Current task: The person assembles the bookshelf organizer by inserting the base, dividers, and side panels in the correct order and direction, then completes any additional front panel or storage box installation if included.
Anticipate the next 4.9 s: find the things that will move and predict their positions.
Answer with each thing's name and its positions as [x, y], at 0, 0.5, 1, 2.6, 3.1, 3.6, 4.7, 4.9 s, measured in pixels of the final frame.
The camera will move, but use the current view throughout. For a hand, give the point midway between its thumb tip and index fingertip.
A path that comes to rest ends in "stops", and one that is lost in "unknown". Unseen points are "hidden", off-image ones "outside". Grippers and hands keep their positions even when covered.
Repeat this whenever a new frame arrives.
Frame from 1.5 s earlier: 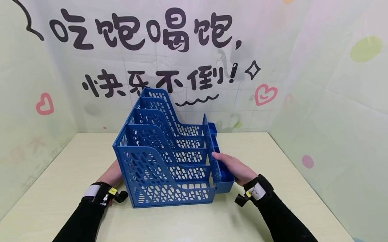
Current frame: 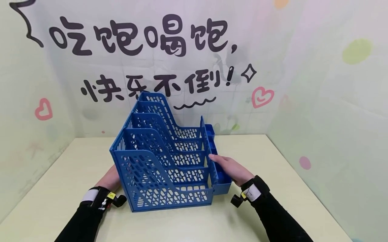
blue mesh file organizer rack: [159, 161] [160, 160] [160, 159] hidden hidden [169, 156] [189, 142] [188, 141]
blue front panel with storage compartments: [215, 161] [216, 161] [215, 162] [213, 169] [214, 170] [213, 188] [190, 196] [190, 196]
right hand: [204, 157] [204, 158] [203, 160] [197, 149] [199, 153] [207, 169] [226, 168] [226, 169]

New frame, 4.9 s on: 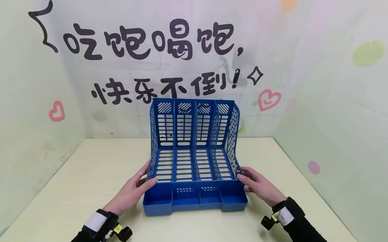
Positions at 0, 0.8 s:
blue mesh file organizer rack: [194, 143] [196, 132]
blue front panel with storage compartments: [195, 198] [197, 178]
left hand: [149, 169] [150, 160]
right hand: [232, 172] [233, 161]

